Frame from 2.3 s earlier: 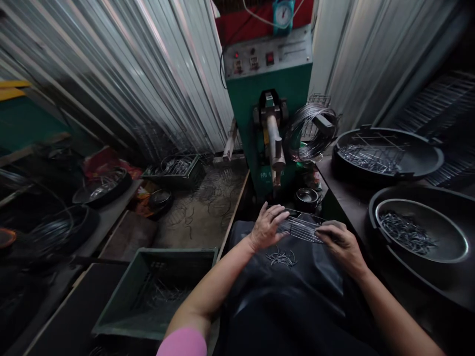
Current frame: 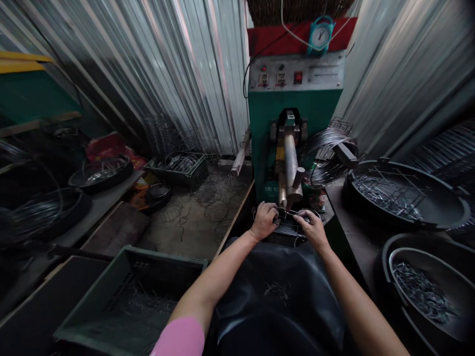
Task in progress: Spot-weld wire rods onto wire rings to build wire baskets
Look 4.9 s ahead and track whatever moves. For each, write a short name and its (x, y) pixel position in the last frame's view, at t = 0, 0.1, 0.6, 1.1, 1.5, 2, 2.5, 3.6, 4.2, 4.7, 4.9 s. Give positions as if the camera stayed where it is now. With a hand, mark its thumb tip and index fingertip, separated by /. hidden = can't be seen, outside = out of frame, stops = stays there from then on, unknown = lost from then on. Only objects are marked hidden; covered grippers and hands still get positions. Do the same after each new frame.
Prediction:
oval wire basket: (288, 223) (288, 224) (285, 227) (283, 226) (288, 227) (285, 226) (282, 228) (263, 238) (274, 233) (275, 238) (276, 232)
flat grey metal bar: hidden hidden hidden hidden hidden hidden outside (368, 310) (313, 236) (305, 241) (306, 239)
left hand: (278, 220)/(278, 218) (278, 219)/(278, 217) (279, 220)/(276, 218) (278, 220)/(276, 217) (285, 241)/(285, 226) (301, 251)/(296, 233) (304, 243)/(297, 236) (269, 248)/(265, 240) (282, 244)/(278, 240) (291, 256)/(287, 253) (290, 248)/(286, 246)
right hand: (295, 215)/(298, 219) (294, 214)/(298, 218) (295, 214)/(298, 217) (299, 217)/(302, 218) (313, 230)/(312, 232) (325, 248)/(324, 240) outside (365, 314)/(368, 295) (305, 238)/(309, 232) (294, 241)/(294, 236) (295, 237)/(296, 233)

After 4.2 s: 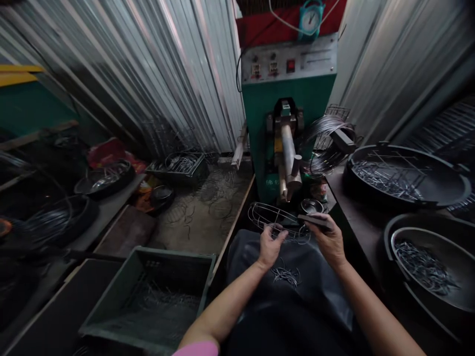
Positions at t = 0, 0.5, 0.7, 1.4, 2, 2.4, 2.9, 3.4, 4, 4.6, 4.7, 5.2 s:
oval wire basket: (278, 222) (279, 226) (280, 221) (285, 210) (287, 214) (286, 212) (287, 214) (288, 214) (289, 215) (293, 217) (294, 217) (287, 214)
flat grey metal bar: (315, 221) (308, 226) (309, 224) (307, 207) (322, 209) (309, 206) (327, 207) (332, 219) (328, 221) (325, 230) (326, 230) (308, 209)
left hand: (286, 231)/(281, 228) (296, 241)/(291, 239) (294, 234)/(290, 233) (293, 217)/(290, 217) (285, 216)/(279, 215) (277, 211)/(273, 211) (284, 219)/(273, 210) (297, 219)/(272, 207) (300, 229)/(277, 215) (304, 230)/(283, 213) (304, 230)/(283, 214) (290, 215)/(273, 212)
right hand: (308, 223)/(311, 217) (297, 227)/(296, 222) (298, 223)/(298, 219) (297, 206)/(298, 203) (315, 210)/(313, 207) (299, 207)/(299, 204) (315, 203)/(312, 202) (326, 219)/(324, 215) (320, 223)/(320, 219) (316, 229)/(316, 226) (317, 229)/(317, 226) (298, 208)/(299, 207)

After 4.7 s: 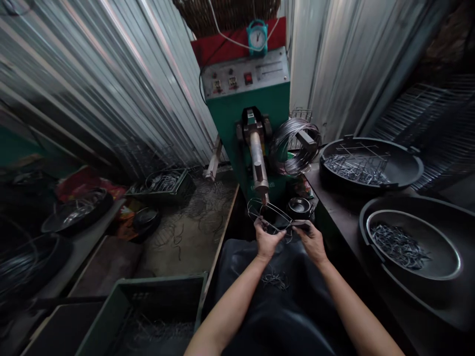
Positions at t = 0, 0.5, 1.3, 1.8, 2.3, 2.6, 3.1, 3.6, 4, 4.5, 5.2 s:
oval wire basket: (272, 219) (264, 217) (264, 219) (260, 216) (264, 220) (263, 220) (260, 221) (265, 223) (263, 224) (260, 225) (260, 227)
flat grey metal bar: (301, 226) (281, 209) (297, 202) (288, 203) (300, 216) (296, 223) (293, 227) (295, 228) (313, 219) (289, 225) (288, 221)
left hand: (283, 230)/(262, 217) (268, 217)/(253, 217) (257, 216)/(251, 219) (248, 216)/(247, 220) (244, 219)/(248, 226) (244, 220)/(247, 226) (245, 221)/(246, 226) (246, 222)/(249, 226) (246, 224)/(248, 226) (249, 227)/(248, 230) (251, 229)/(248, 231)
right hand: (293, 227)/(293, 224) (272, 210)/(274, 209) (288, 203)/(290, 200) (281, 206)/(283, 201) (295, 217)/(295, 214) (291, 223)/(291, 219) (290, 229)/(288, 227) (289, 229)/(287, 227) (304, 218)/(302, 212) (283, 227)/(280, 220) (280, 224)/(281, 220)

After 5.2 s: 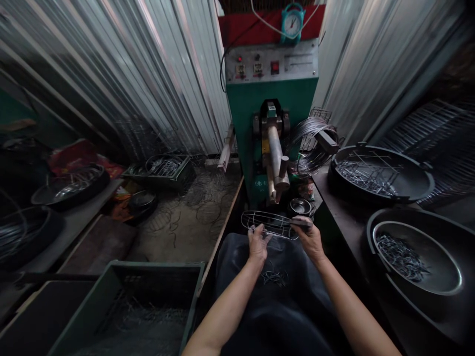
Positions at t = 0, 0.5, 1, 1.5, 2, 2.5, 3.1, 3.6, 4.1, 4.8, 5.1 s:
oval wire basket: (271, 224) (274, 219) (272, 216) (275, 214) (273, 218) (269, 219) (270, 216) (271, 216) (275, 214) stops
flat grey metal bar: (301, 222) (299, 214) (296, 208) (302, 204) (303, 208) (304, 207) (293, 205) (292, 204) (301, 203) (314, 211) (318, 217)
left hand: (261, 226)/(257, 227) (260, 220)/(260, 223) (259, 214)/(259, 219) (260, 210)/(261, 216) (253, 216)/(258, 221) (247, 219)/(255, 225) (249, 216)/(256, 221) (250, 215)/(259, 220) (252, 217)/(261, 223) (288, 222)/(272, 217) (289, 223)/(273, 215)
right hand: (292, 225)/(293, 220) (290, 216)/(291, 213) (288, 209)/(289, 207) (293, 206)/(293, 204) (293, 210)/(292, 207) (294, 211)/(292, 208) (285, 208)/(285, 206) (285, 207)/(286, 206) (292, 206)/(292, 205) (311, 212)/(306, 208) (312, 219)/(310, 214)

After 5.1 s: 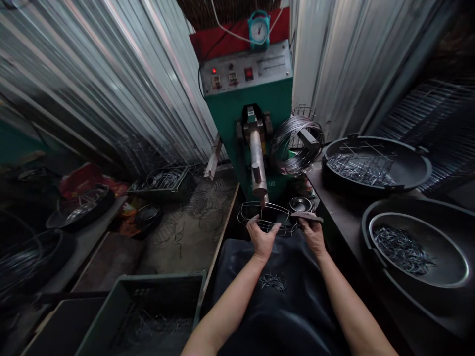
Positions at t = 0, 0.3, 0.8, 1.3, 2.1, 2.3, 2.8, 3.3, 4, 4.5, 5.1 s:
flat grey metal bar: (307, 217) (300, 217) (276, 204) (289, 207) (286, 204) (282, 204) (282, 206) (282, 206) (279, 205) (276, 210) (277, 205)
left hand: (277, 226)/(261, 220) (273, 225)/(259, 221) (255, 215)/(248, 217) (251, 214)/(247, 217) (238, 219)/(243, 226) (238, 219)/(243, 228) (239, 221)/(244, 229) (241, 217)/(246, 225) (238, 220)/(244, 226) stops
right hand: (301, 219)/(300, 214) (294, 219)/(293, 216) (270, 207)/(271, 206) (281, 209)/(282, 207) (277, 210)/(277, 207) (274, 211)/(273, 207) stops

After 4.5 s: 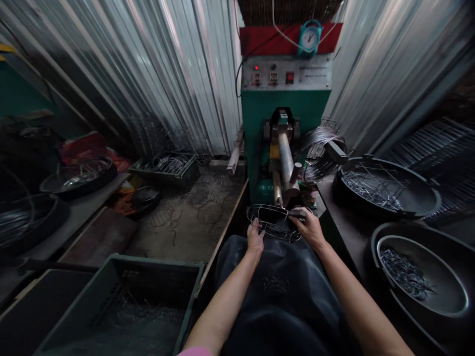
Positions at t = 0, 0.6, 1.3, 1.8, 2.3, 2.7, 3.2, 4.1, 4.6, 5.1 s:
oval wire basket: (275, 222) (276, 221) (279, 221) (283, 223) (292, 228) (279, 224) (278, 219) stops
flat grey metal bar: (298, 215) (299, 210) (301, 208) (330, 227) (331, 229) (318, 229) (304, 219) (300, 214) hidden hidden
left hand: (256, 219)/(257, 225) (255, 219)/(257, 225) (256, 217)/(262, 224) (291, 223)/(268, 220) (284, 225)/(280, 226) (278, 224)/(268, 222) (277, 220)/(268, 218) (276, 218)/(271, 218) stops
right hand: (291, 216)/(291, 213) (292, 215)/(292, 212) (292, 213)/(293, 211) (324, 227)/(323, 222) (323, 231)/(321, 226) (312, 230)/(310, 226) (296, 219)/(294, 216) (300, 220)/(289, 212) stops

